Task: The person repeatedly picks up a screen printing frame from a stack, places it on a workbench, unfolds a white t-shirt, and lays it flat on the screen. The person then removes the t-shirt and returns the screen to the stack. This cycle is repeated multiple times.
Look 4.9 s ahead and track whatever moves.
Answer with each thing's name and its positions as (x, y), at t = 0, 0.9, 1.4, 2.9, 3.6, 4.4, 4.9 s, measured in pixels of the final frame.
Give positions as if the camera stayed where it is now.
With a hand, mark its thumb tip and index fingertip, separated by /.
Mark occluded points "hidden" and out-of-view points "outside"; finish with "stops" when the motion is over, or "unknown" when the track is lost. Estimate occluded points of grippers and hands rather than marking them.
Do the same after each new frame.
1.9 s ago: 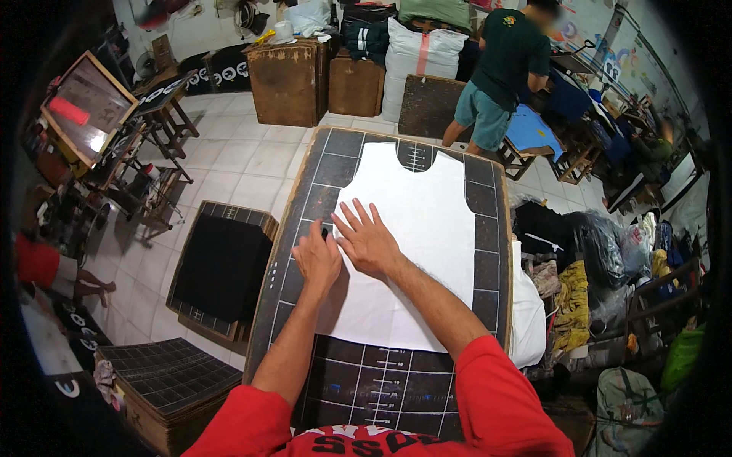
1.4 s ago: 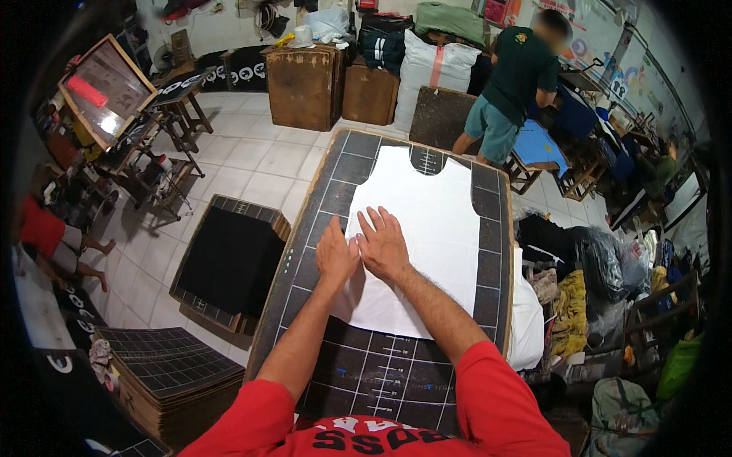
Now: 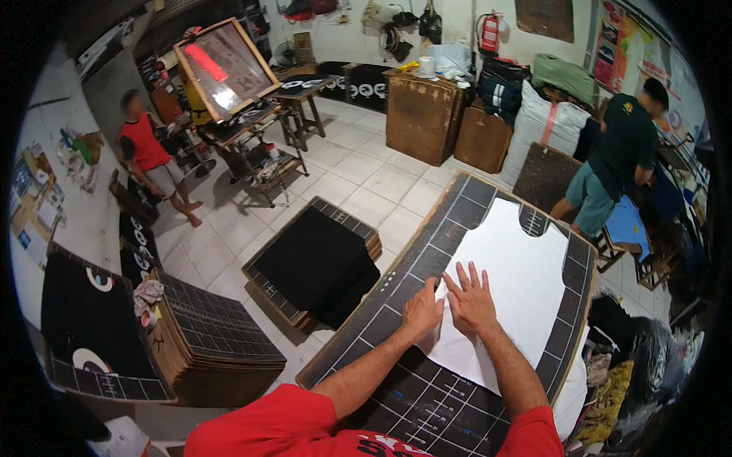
left hand: (441, 299)/(434, 279) (475, 333)/(485, 301) (508, 320)/(523, 298) (385, 412)/(395, 386) (233, 394)/(228, 391) outside outside
right hand: (451, 296)/(448, 274) (419, 380)/(415, 368) (547, 320)/(552, 323) (479, 396)/(506, 375) (433, 408)/(448, 387) (307, 455)/(290, 439) outside

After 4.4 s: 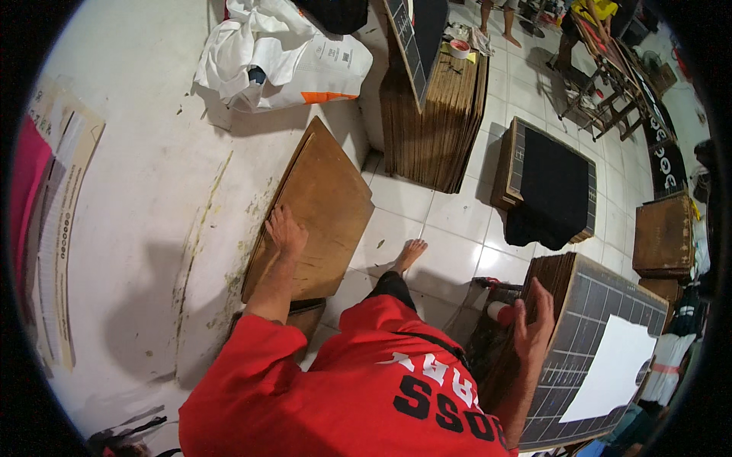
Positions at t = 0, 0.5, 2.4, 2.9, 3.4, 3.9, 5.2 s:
wooden board with black grid face: (315, 217) (330, 238) (617, 313) (585, 189) (647, 232) (604, 292) (597, 296)
left hand: (299, 228)/(284, 206) (309, 226)/(297, 210) (591, 173)/(584, 170) (615, 171)/(631, 156) (561, 126)/(558, 133) (586, 182)/(579, 179) (577, 200)/(571, 205)
right hand: (522, 303)/(537, 281) (502, 349)/(520, 332) (517, 382)/(528, 425) (521, 288)/(523, 303) (610, 335)/(604, 341) (573, 377)/(571, 379) (510, 394)/(494, 385)

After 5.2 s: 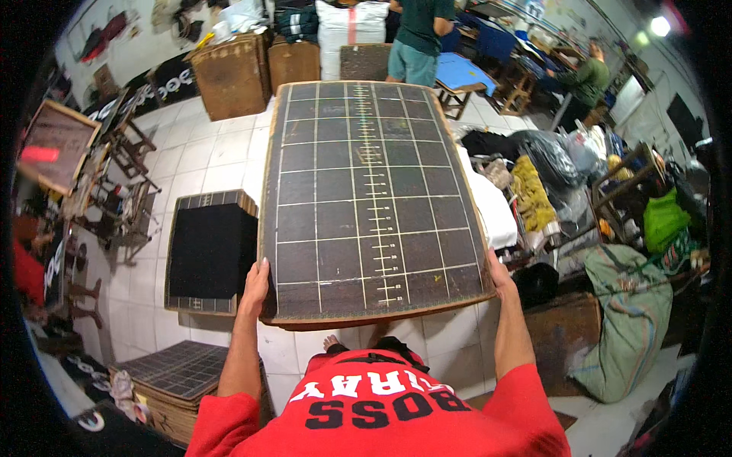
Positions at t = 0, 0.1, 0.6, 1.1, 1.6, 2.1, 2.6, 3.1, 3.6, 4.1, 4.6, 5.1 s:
wooden board with black grid face: (366, 194) (369, 193) (373, 189) (387, 188) stops
white t-shirt panel: (492, 208) (492, 208) (492, 208) (495, 207) (507, 199) (518, 205) (521, 206) (540, 147) (455, 127) (381, 115) (358, 50) (359, 106)
left hand: (263, 260)/(268, 259) (262, 261)/(265, 260) (338, 267)/(316, 248) (397, 261)/(380, 238) (448, 244)/(435, 227) (491, 234)/(484, 230) (529, 195)/(529, 184) (528, 75)/(524, 71) (364, 7)/(357, 15) (312, 29)/(311, 31) (307, 62)/(308, 62) (313, 141)/(310, 143)
right hand: (491, 247)/(479, 258) (490, 244)/(474, 253) (488, 258)/(484, 259) (486, 249)/(490, 248) (509, 223)/(508, 218) (532, 220)/(529, 219) (521, 214)/(530, 202) (588, 158)/(587, 152) (570, 115)/(574, 99) (461, 46)/(455, 39) (428, 66)/(421, 64) (416, 138)/(413, 141)

